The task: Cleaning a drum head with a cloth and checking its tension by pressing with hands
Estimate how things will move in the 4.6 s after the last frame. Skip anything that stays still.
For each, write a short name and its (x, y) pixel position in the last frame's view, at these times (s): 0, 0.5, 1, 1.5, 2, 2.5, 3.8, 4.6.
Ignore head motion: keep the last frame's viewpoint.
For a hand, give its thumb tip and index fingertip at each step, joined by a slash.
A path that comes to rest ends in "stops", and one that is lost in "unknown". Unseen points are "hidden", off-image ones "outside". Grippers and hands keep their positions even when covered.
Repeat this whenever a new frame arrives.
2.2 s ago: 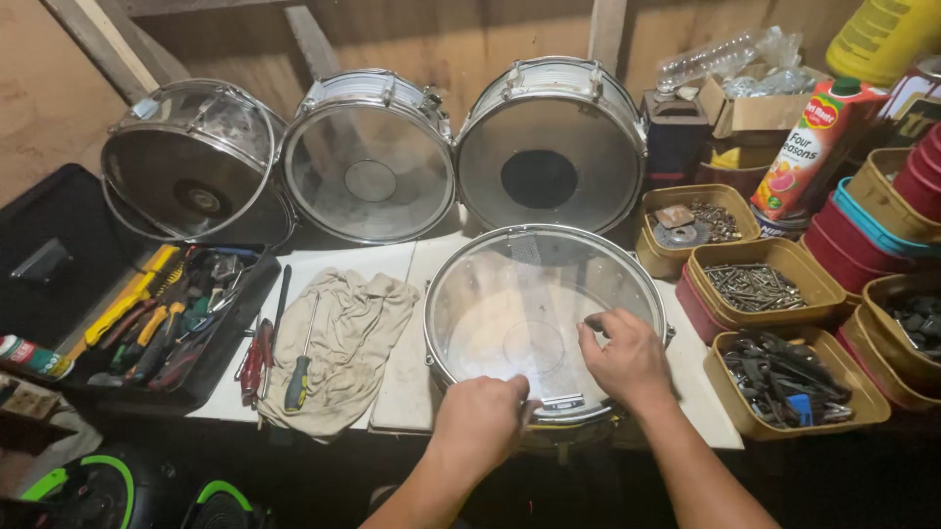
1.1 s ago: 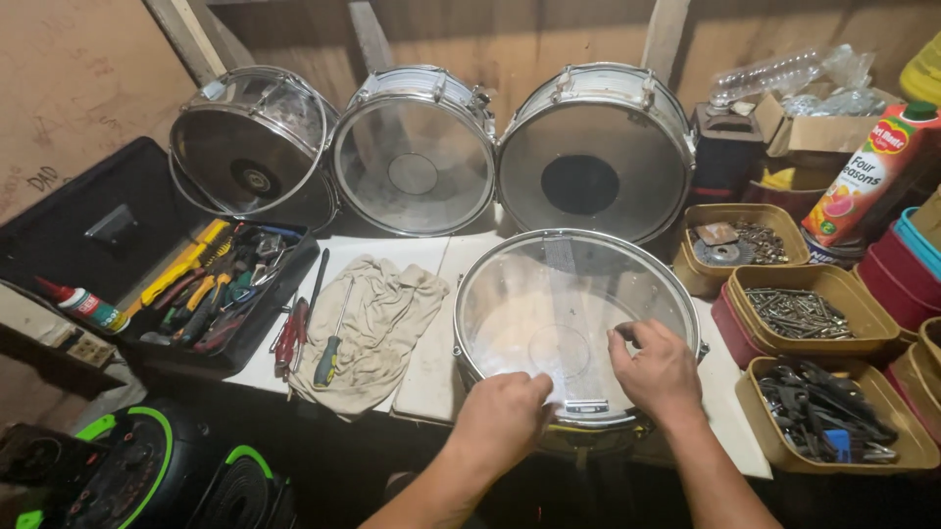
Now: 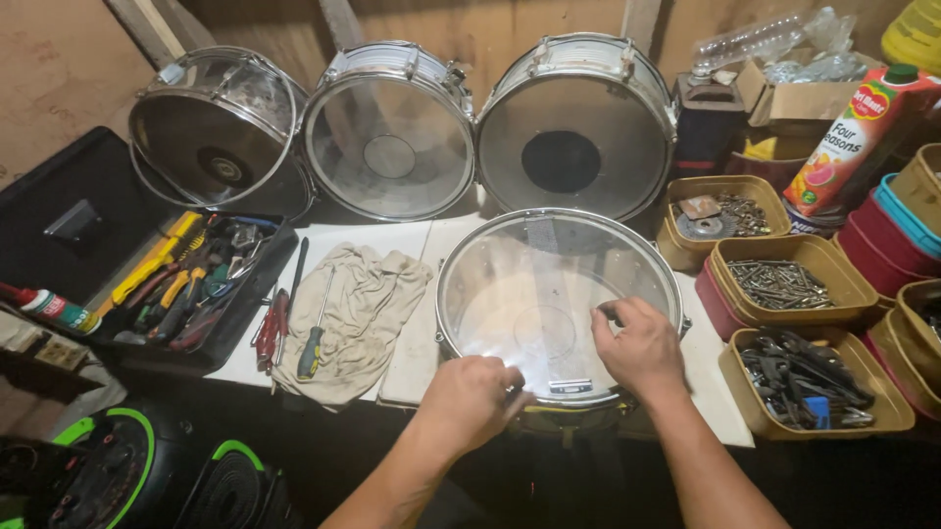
small metal drum key: (512, 389) (509, 385) (513, 383) (446, 325) (438, 325) (436, 299) (431, 329) (440, 321)
left hand: (533, 395)/(507, 394) (526, 394)/(502, 399) (521, 389)/(516, 374) (446, 333)/(448, 323) (427, 330)/(444, 331) (435, 306)/(441, 299) (425, 314)/(426, 307) (447, 325)/(439, 322)
right hand: (597, 315)/(601, 313) (598, 316)/(601, 313) (596, 314)/(600, 311) (599, 315)/(603, 314) (599, 314)/(601, 313) (600, 313)/(601, 311) (601, 313)/(602, 313) (463, 434)/(467, 385)

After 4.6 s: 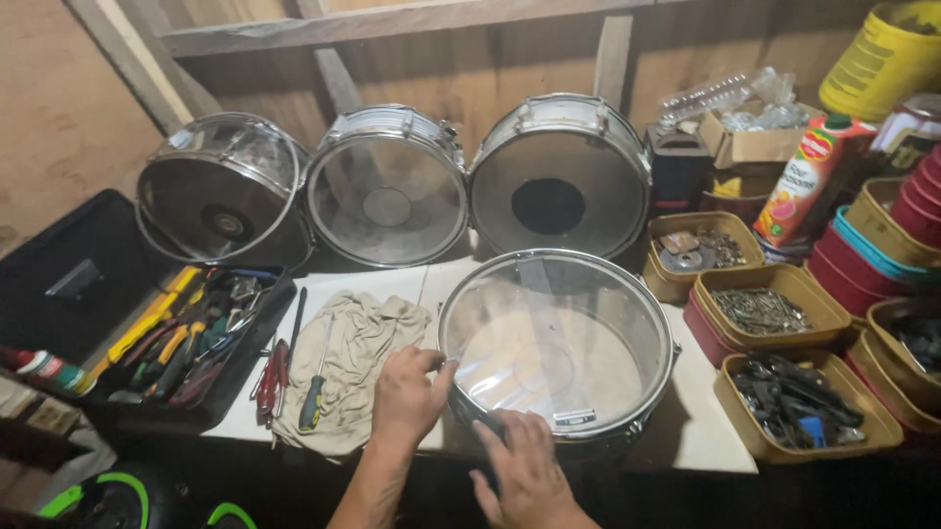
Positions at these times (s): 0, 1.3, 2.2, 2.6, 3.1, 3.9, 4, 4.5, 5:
small metal drum key: (445, 361) (442, 373) (451, 380) (458, 391) (423, 357) (435, 345) (438, 349) (433, 377) (438, 362)
left hand: (452, 365)/(444, 362) (452, 365)/(447, 392) (464, 387)/(452, 373) (461, 400)/(468, 378) (426, 361)/(426, 350) (443, 365)/(433, 343) (440, 362)/(438, 344) (441, 401)/(435, 356) (434, 363)/(430, 385)
right hand: (474, 474)/(476, 424) (508, 455)/(509, 441) (512, 458)/(514, 448) (518, 458)/(522, 448) (588, 431)/(592, 446) (542, 423)/(554, 416) (507, 432)/(517, 406) (492, 432)/(505, 402) (496, 431)/(507, 401)

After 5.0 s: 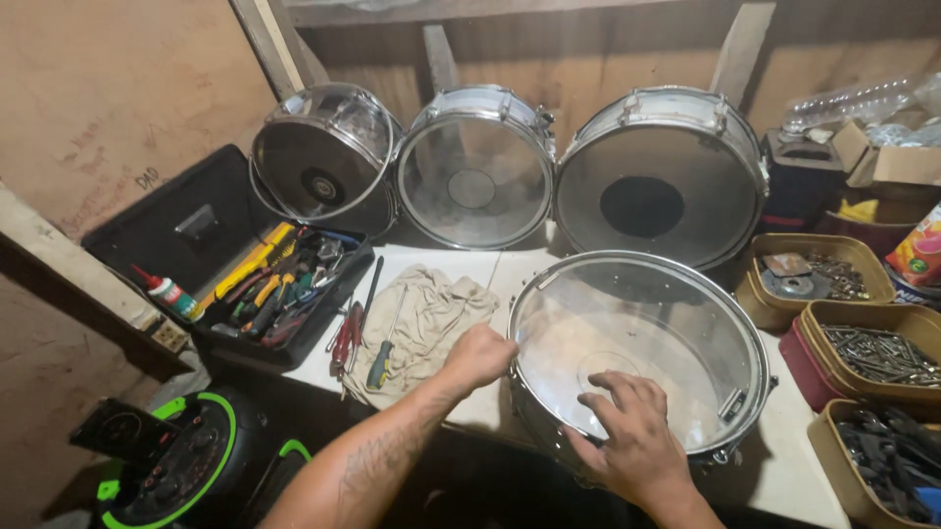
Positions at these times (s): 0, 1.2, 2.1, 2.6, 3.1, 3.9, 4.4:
small metal drum key: (513, 350) (521, 345) (500, 364) (502, 369) (502, 369) (507, 371) (497, 376)
left hand: (509, 350)/(502, 371) (530, 348)/(514, 350) (489, 352)/(496, 341) (486, 356)/(497, 349) (483, 363)/(500, 358) (527, 382)/(506, 363) (480, 389)/(497, 375)

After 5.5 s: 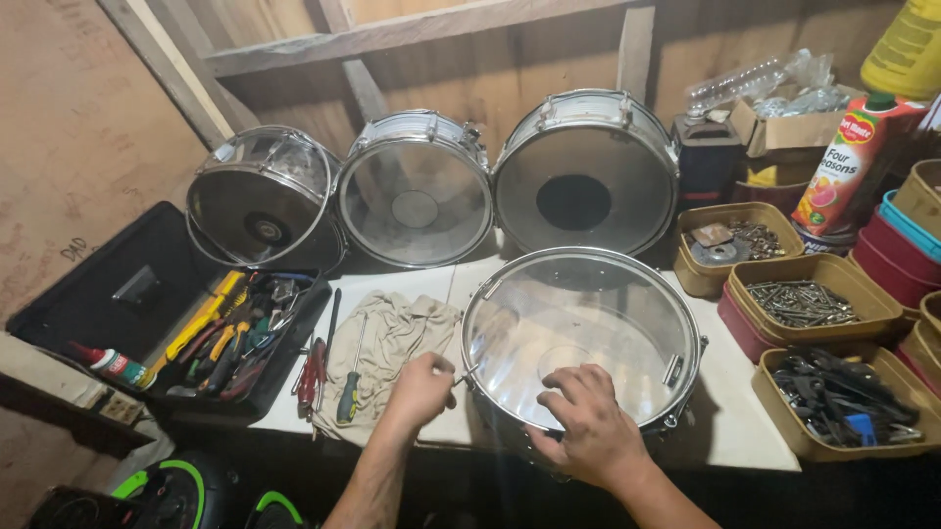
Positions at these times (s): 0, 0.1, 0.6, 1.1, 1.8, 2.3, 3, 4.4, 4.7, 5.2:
clear-headed snare drum with chrome rim: (581, 342) (581, 344) (581, 342) (584, 331) (607, 324) (609, 324) (596, 328) stops
small metal drum key: (459, 381) (463, 377) (470, 356) (443, 343) (497, 343) (498, 333) (491, 380) (502, 381) (492, 364) (502, 385)
left hand: (442, 378)/(455, 373) (461, 390)/(451, 372) (469, 359)/(458, 372) (445, 347)/(445, 335) (492, 361)/(508, 347) (491, 337)/(505, 332) (485, 367)/(492, 366) (509, 385)/(493, 384) (485, 367)/(496, 361) (525, 386)/(493, 410)
right hand: (527, 429)/(544, 406) (527, 429)/(543, 408) (489, 460)/(500, 397) (500, 462)/(515, 404) (626, 426)/(625, 401) (572, 375)/(577, 360) (579, 374)/(588, 358) (584, 375)/(598, 364) stops

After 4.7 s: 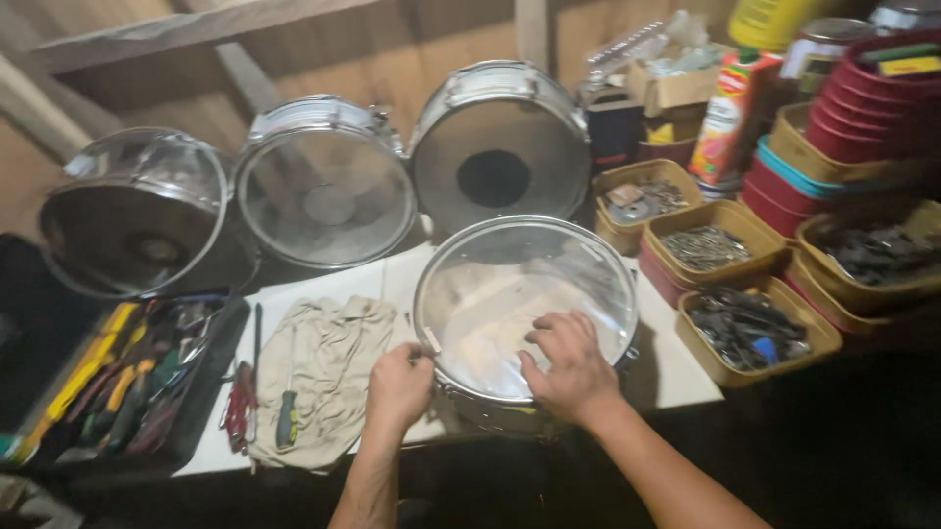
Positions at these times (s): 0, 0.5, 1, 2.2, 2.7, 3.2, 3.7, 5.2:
small metal drum key: (428, 359) (439, 378) (432, 366) (429, 373) (442, 376) (433, 378) (442, 381) (430, 342)
left hand: (420, 363)/(432, 354) (463, 375)/(434, 406) (439, 373)/(438, 369) (444, 375)/(420, 381) (460, 379)/(442, 386) (453, 383)/(433, 380) (435, 392)/(436, 385) (436, 346)/(439, 347)
right hand: (522, 355)/(528, 342) (522, 358)/(525, 342) (523, 358)/(527, 344) (525, 352)/(530, 342) (526, 351)/(531, 342) (526, 355)/(532, 344) (456, 440)/(455, 390) (515, 341)/(520, 330)

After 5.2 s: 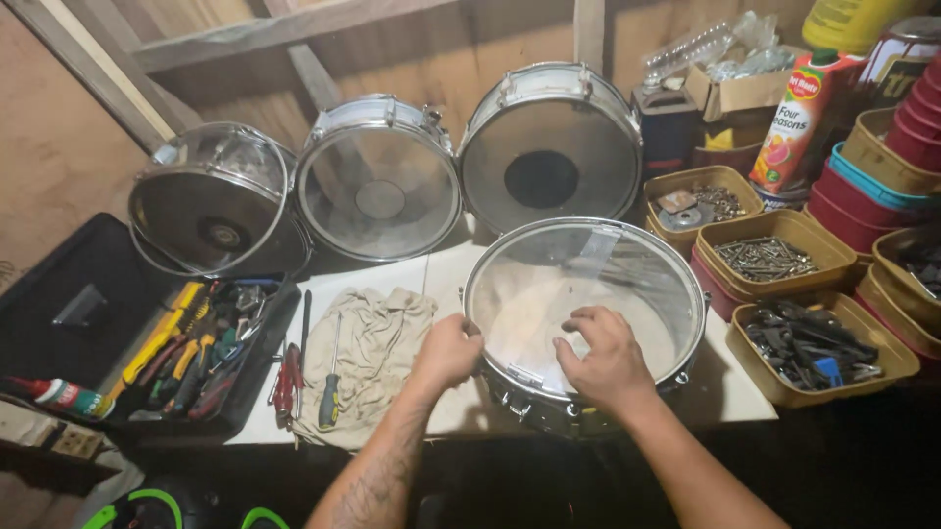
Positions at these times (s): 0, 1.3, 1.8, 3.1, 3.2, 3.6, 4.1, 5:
small metal drum key: (473, 335) (476, 345) (472, 356) (477, 357) (477, 356) (485, 360) (486, 368) (477, 359)
left hand: (479, 339)/(482, 341) (498, 348)/(468, 350) (461, 350)/(464, 347) (449, 368)/(491, 348) (432, 367)/(490, 344) (490, 348)/(459, 377) (486, 374)/(477, 371) (481, 356)/(471, 360)

